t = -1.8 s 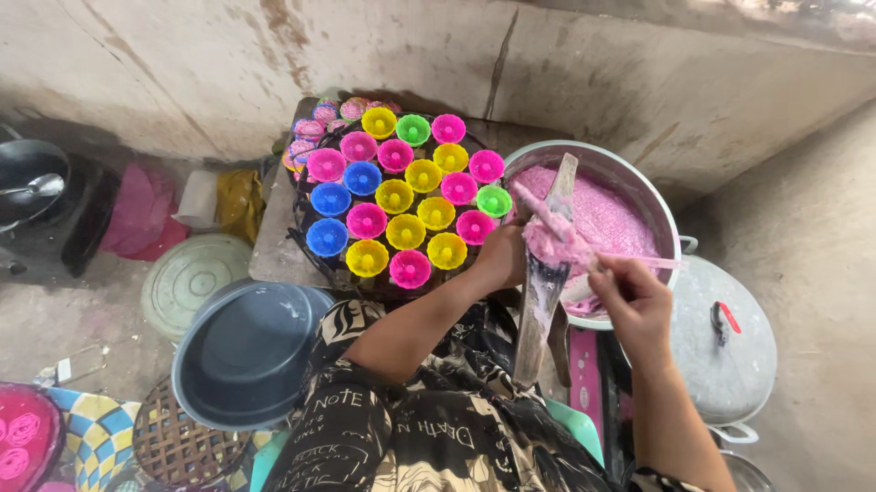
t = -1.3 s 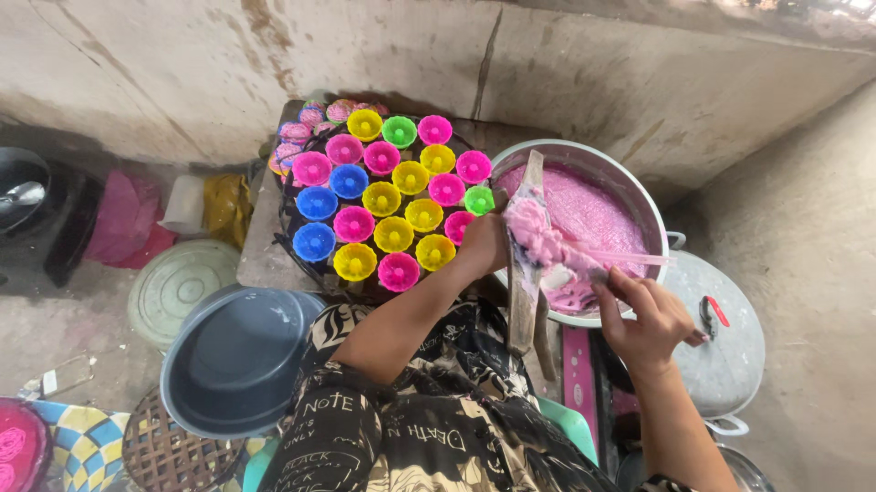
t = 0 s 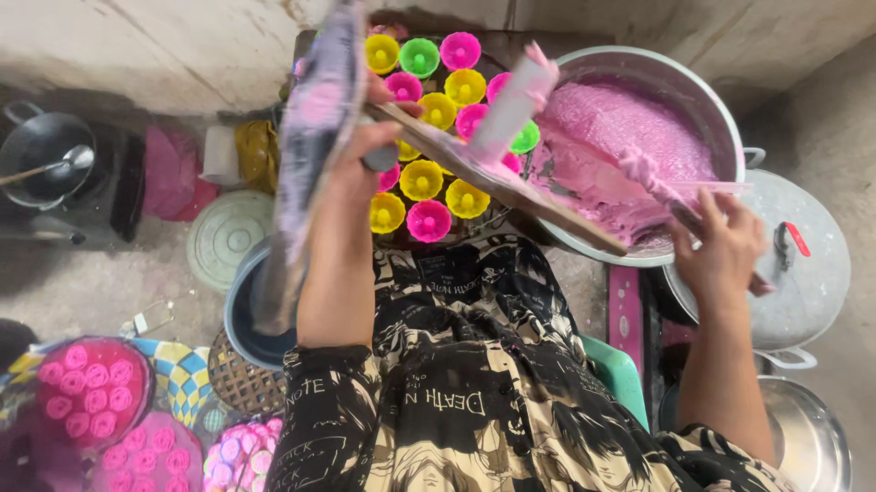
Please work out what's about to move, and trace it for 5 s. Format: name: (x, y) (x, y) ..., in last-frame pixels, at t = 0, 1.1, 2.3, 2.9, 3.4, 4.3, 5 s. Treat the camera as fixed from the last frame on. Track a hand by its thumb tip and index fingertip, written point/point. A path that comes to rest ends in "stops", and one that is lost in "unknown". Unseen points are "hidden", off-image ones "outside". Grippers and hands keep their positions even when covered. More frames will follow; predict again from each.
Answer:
wooden dough press with metal barrel: (320, 120) (212, 200) (452, 215) (479, 196) (476, 223) (509, 196) (516, 200)
wooden-handled press plunger: (482, 161) (410, 178) (605, 146) (522, 171) (598, 155) (569, 149) (560, 167)
round tray of colorful molds: (435, 139) (470, 185) (446, 184) stops
left hand: (389, 141)/(382, 105) (269, 188)/(245, 155) (469, 224)/(467, 167) (485, 212)/(475, 180) (356, 163)/outside (348, 63)/(403, 35) (349, 79)/(396, 67)
right hand: (668, 224)/(681, 210) (569, 220)/(539, 211) (618, 207)/(621, 107) (530, 240)/(538, 155) (685, 224)/(536, 243) (657, 189)/(595, 206) (644, 210)/(598, 214)

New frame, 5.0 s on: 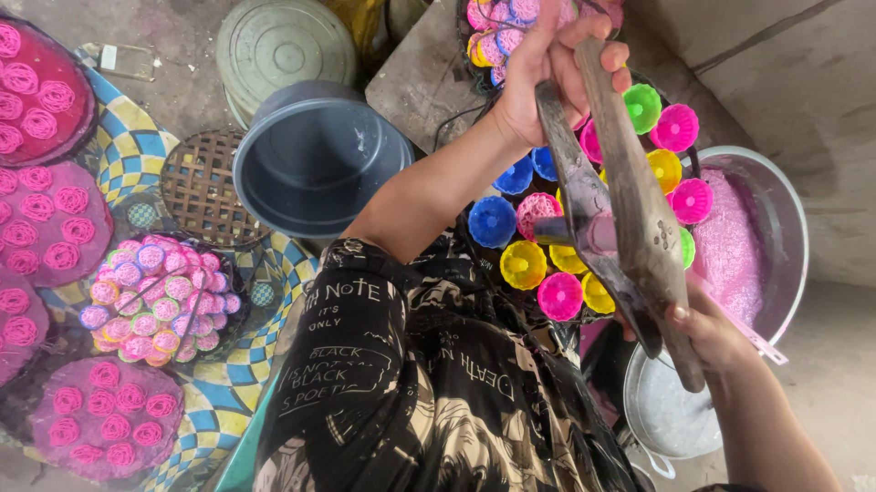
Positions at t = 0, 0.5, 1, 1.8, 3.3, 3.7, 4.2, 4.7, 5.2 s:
wooden dough press with metal barrel: (589, 230) (585, 231) (615, 174) (572, 143) (611, 170) (593, 271) (616, 228) (632, 162) (635, 189)
wooden-handled press plunger: (649, 232) (641, 240) (677, 173) (617, 141) (668, 147) (711, 290) (736, 322) (700, 269) (696, 300)
wooden dough spatula: (680, 321) (680, 321) (680, 321) (680, 321) (680, 321) (680, 321) (680, 321) (601, 288) (606, 303)
left hand: (545, 1)/(598, 32) (557, 11)/(602, 45) outside/(602, 8) outside (595, 165)/(597, 143) (573, 259)/(582, 247) (645, 265)/(668, 238) (641, 217)/(657, 178) (636, 251)/(646, 214)
right hand: (679, 312)/(623, 280) (664, 317)/(631, 284) (722, 250)/(642, 247) (658, 196)/(631, 219) (679, 172)/(722, 138) (655, 295)/(719, 269) (794, 403)/(816, 406) (596, 285)/(598, 283) (604, 315)/(604, 315)

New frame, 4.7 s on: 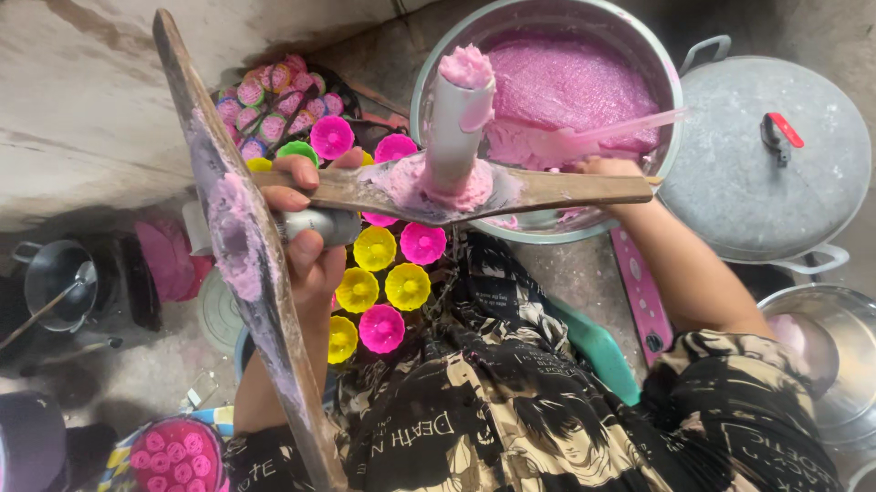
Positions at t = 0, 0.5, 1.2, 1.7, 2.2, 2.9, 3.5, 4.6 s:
wooden dough press with metal barrel: (238, 239) (260, 250) (306, 213) (351, 187) (357, 204) (366, 202) (353, 212) (336, 247)
wooden-handled press plunger: (445, 183) (471, 207) (478, 171) (496, 165) (504, 179) (504, 183) (490, 198) (451, 242)
wooden dough spatula: (595, 169) (616, 173) (598, 176) hidden hidden hidden (562, 169) (560, 175)
left hand: (319, 238)/(301, 199) (344, 262)/(327, 227) (391, 213)/(370, 181) (426, 194)/(408, 166) (437, 210)/(417, 184) (439, 209)/(418, 185) (426, 220)/(407, 194) (395, 256)/(390, 221)
right hand: (584, 176)/(588, 170) (622, 186)/(627, 184) (583, 182)/(602, 174) (530, 189)/(540, 188) (547, 187)/(552, 190) (545, 195)/(542, 187) (553, 184)/(548, 177) (559, 186)/(561, 184)

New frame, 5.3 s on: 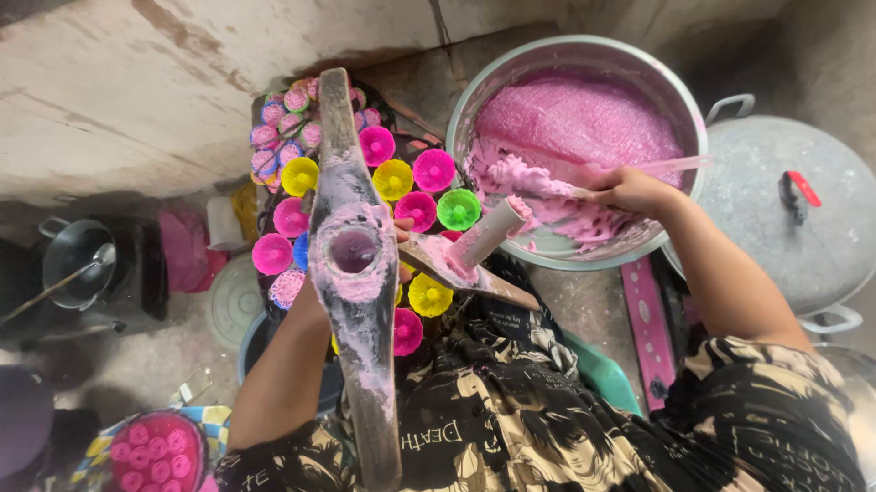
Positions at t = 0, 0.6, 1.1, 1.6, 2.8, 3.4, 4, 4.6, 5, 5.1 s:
wooden dough press with metal barrel: (353, 250) (545, 177) (526, 143) (550, 150) (520, 132) (502, 127) (434, 117) (263, 246) (324, 239) (331, 230)
wooden-handled press plunger: (458, 262) (522, 223) (526, 215) (542, 215) (555, 224) (535, 222) (496, 201) (430, 214) (368, 175) (351, 187)
wooden dough spatula: (582, 193) (690, 122) (676, 136) (700, 115) (607, 183) (610, 202) (652, 173) hidden hidden hidden
left hand: (400, 271)/(402, 234) (532, 196)/(524, 171) (514, 164)/(509, 147) (547, 167)/(533, 144) (520, 147)/(516, 135) (506, 137)/(503, 130) (463, 147)/(461, 123) (284, 260)/(280, 196) (335, 256)/(318, 224) (338, 248)/(324, 223)
right hand: (586, 200)/(580, 201) (708, 136)/(684, 115) (665, 153)/(651, 121) (689, 129)/(727, 105) (625, 195)/(627, 174) (614, 198)/(629, 177) (661, 180)/(674, 165) (481, 211)/(393, 231) (378, 243)/(348, 103) (383, 240)/(312, 147)

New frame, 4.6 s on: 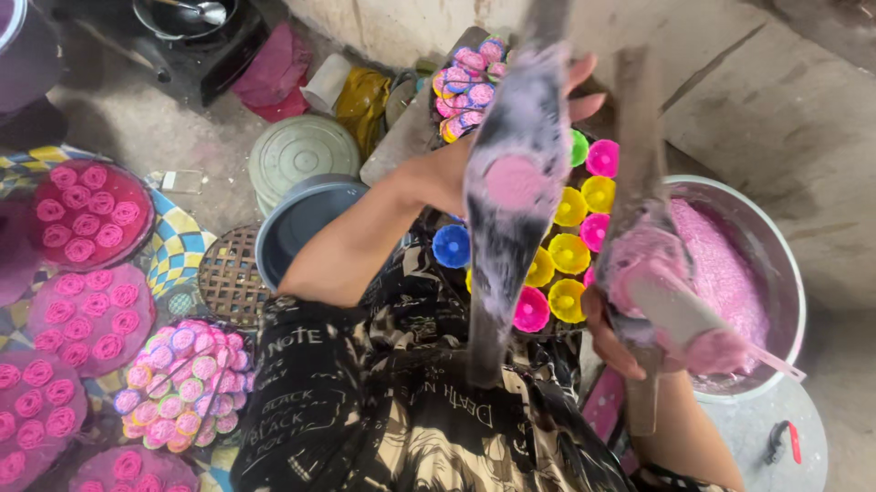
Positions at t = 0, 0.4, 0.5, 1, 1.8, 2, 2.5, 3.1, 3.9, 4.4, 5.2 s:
wooden dough press with metal barrel: (516, 183) (491, 201) (497, 199) (516, 204) (568, 202) (554, 212) (558, 205) (550, 209) (524, 160) (504, 148) (524, 147)
wooden-handled press plunger: (643, 273) (630, 206) (613, 203) (558, 202) (619, 193) (603, 202) (597, 196) (583, 204) (556, 147) (532, 140) (552, 141)
left hand: (525, 209)/(573, 163) (485, 220)/(498, 187) (488, 216)/(497, 189) (519, 222)/(515, 202) (493, 24)/(558, 34) (480, 38)/(534, 53) (484, 35)/(519, 55) (478, 39)/(516, 72) outside/(484, 4) outside/(460, 2) (491, 147)/(503, 120)
right hand: (696, 309)/(591, 256) (578, 255)/(674, 149) (568, 253)/(644, 158) (538, 264)/(578, 175) (669, 251)/(614, 254) (652, 260)/(613, 258) (639, 258)/(620, 267) (616, 271)/(609, 273) (609, 196)/(589, 230) (579, 190)/(575, 208) (585, 191)/(569, 208)

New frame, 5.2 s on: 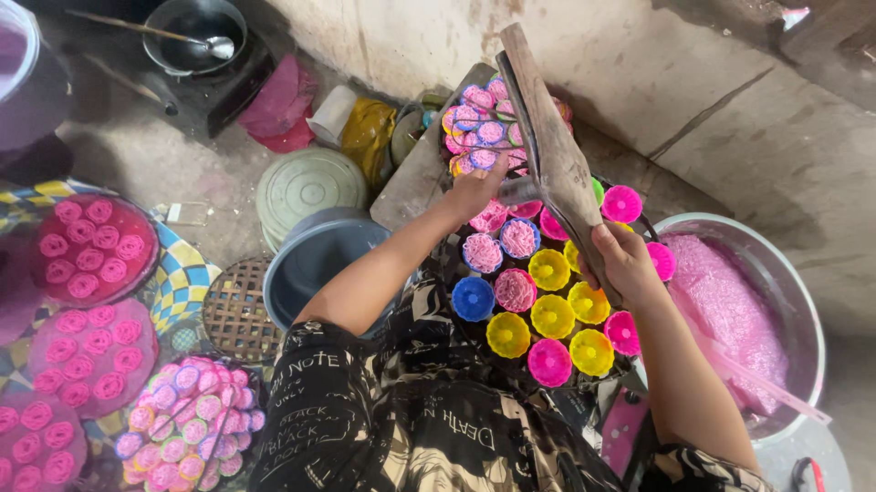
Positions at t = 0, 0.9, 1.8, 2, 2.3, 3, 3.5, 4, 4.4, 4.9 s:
wooden dough press with metal barrel: (537, 180) (623, 259) (632, 318) (636, 273) (630, 251) (621, 252) (609, 250) (573, 244) (650, 322) (671, 355)
wooden-handled press plunger: (565, 175) (669, 238) (861, 448) (747, 346) (738, 329) (717, 321) (704, 320) (686, 319) (632, 379) (622, 366)
wooden dough spatula: (663, 388) (663, 388) (663, 388) (663, 388) (603, 389) hidden hidden (660, 386) (838, 413) outside
left hand: (502, 178)/(513, 152) (605, 256)/(596, 237) (661, 350)/(680, 327) (668, 319)/(685, 284) (654, 297)/(666, 261) (644, 298)/(649, 262) (630, 300)/(636, 263) (605, 296)/(616, 265) (640, 337)/(656, 309) (655, 350)/(669, 332)
right hand: (600, 225)/(583, 241) (665, 256)/(684, 223) outside (759, 418)/(784, 390) (599, 376)/(612, 370) (587, 357)/(587, 343) (583, 353)/(579, 340) (672, 394)/(656, 391) (839, 437)/(810, 413) (843, 439)/(838, 391)

